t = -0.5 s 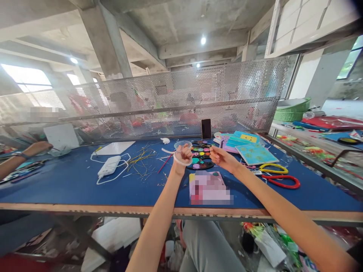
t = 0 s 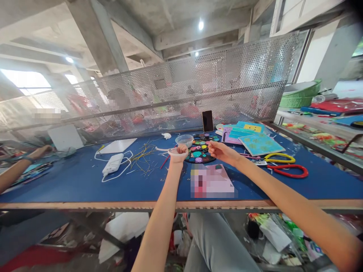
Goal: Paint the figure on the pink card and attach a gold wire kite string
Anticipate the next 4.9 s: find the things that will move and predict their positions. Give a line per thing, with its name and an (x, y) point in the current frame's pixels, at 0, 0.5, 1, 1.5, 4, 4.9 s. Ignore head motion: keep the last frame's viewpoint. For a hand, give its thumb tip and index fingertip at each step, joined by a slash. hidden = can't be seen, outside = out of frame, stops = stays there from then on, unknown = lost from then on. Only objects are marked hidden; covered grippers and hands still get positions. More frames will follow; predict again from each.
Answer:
white tape roll: (178, 153) (179, 150) (193, 179) (223, 207) hidden (201, 183)
pink card with painted figure: (211, 181) (211, 181) (211, 181) (211, 181) (226, 164) (223, 166)
left hand: (177, 138)/(181, 137) (175, 140)/(177, 148) (178, 168)/(180, 182) (206, 192)/(209, 205) unknown
right hand: (210, 142)/(210, 148) (212, 137)/(212, 143) (257, 172)/(252, 181) (239, 196)/(237, 206) (251, 164)/(249, 170) (237, 160)/(233, 166)

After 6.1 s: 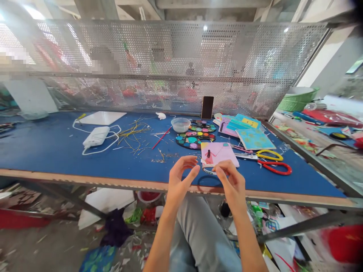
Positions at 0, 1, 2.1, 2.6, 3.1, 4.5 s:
white tape roll: (213, 172) (215, 171) (216, 173) (217, 173) (219, 175) (227, 175)
left hand: (199, 164)/(198, 159) (199, 166)/(200, 167) (199, 168)/(201, 167) (200, 169)/(203, 169) (195, 166)/(197, 168) (186, 162)/(187, 164)
right hand: (217, 167)/(213, 173) (214, 173)/(209, 175) (214, 174)/(211, 176) (214, 174)/(211, 176) (214, 177)/(211, 176) (233, 175)/(244, 195)

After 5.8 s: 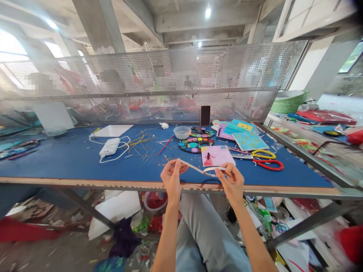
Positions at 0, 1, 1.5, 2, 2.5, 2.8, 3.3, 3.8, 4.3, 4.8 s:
white tape roll: (214, 172) (216, 171) (216, 171) (215, 176) (208, 184) (207, 187) (207, 188) (208, 188) (208, 188) (208, 184)
left hand: (181, 159)/(180, 161) (181, 159)/(182, 165) (181, 160)/(181, 165) (180, 159)/(181, 164) (181, 158)/(181, 160) (183, 159)/(183, 161) (182, 158)/(185, 162) (189, 163)/(188, 163) (188, 161)/(186, 161) (186, 167)/(184, 167)
right hand: (218, 169)/(230, 179) (219, 169)/(231, 180) (219, 170)/(232, 181) (213, 175)/(222, 176) (203, 174)/(204, 170) (193, 170)/(193, 168) (195, 170)/(193, 171) (195, 171)/(193, 172) (191, 175)/(194, 176) (197, 161)/(205, 177)

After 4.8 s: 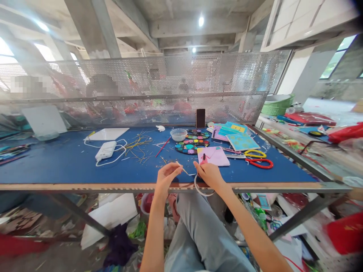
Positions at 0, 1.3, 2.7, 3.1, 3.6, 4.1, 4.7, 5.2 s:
white tape roll: (204, 184) (215, 197) (216, 189) (216, 191) (214, 191) (213, 196) (208, 209) (209, 205)
left hand: (183, 168)/(181, 168) (203, 195)/(208, 191) (188, 170)/(192, 175) (191, 170)/(191, 173) (189, 167)/(188, 184) (203, 174)/(205, 176) (208, 183)/(212, 189) (208, 185)/(210, 189)
right hand: (193, 162)/(202, 177) (220, 156)/(219, 180) (218, 173)/(224, 184) (218, 175)/(224, 185) (217, 175)/(222, 185) (212, 177)/(218, 187) (205, 183)/(212, 191) (207, 180)/(210, 189)

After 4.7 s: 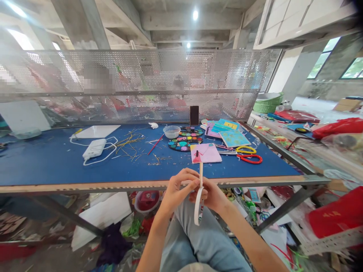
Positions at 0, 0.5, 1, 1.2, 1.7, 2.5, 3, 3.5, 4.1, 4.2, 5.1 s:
white tape roll: (199, 206) (199, 201) (204, 198) (206, 198) (193, 190) (183, 189) (179, 186) (180, 182) (180, 183) (180, 183) (183, 184)
red and yellow scissors: (238, 153) (238, 153) (238, 153) (238, 153) (238, 153) (238, 151) (256, 143) (245, 154) (222, 174) stops
left hand: (198, 180)/(202, 185) (199, 182)/(201, 186) (203, 185)/(202, 188) (202, 184)/(201, 186) (193, 178)/(191, 182) (182, 174)/(180, 180) (178, 172)/(177, 178) (177, 167)/(178, 172) (181, 167)/(180, 173) (180, 168)/(179, 173) (181, 168)/(183, 171)
right hand: (196, 180)/(203, 188) (198, 177)/(201, 186) (198, 175)/(204, 186) (196, 173)/(200, 188) (207, 164)/(206, 172) (249, 155)/(243, 152) (264, 146)/(263, 145) unknown

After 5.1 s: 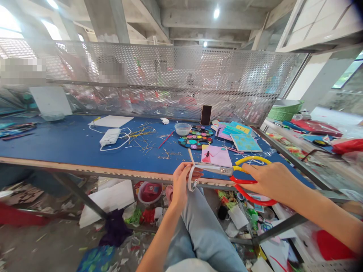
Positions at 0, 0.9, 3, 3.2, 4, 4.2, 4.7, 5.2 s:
white tape roll: (193, 178) (189, 158) stops
red and yellow scissors: (234, 173) (219, 158) stops
left hand: (193, 163)/(194, 166) (188, 154)/(186, 150) (192, 142)/(191, 141) stops
right hand: (238, 181)/(245, 173) (221, 163)/(225, 159) (222, 162)/(225, 156) (222, 162)/(221, 157) (219, 172)/(223, 154) (219, 174)/(222, 154) (219, 167)/(223, 153) (219, 163)/(223, 153)

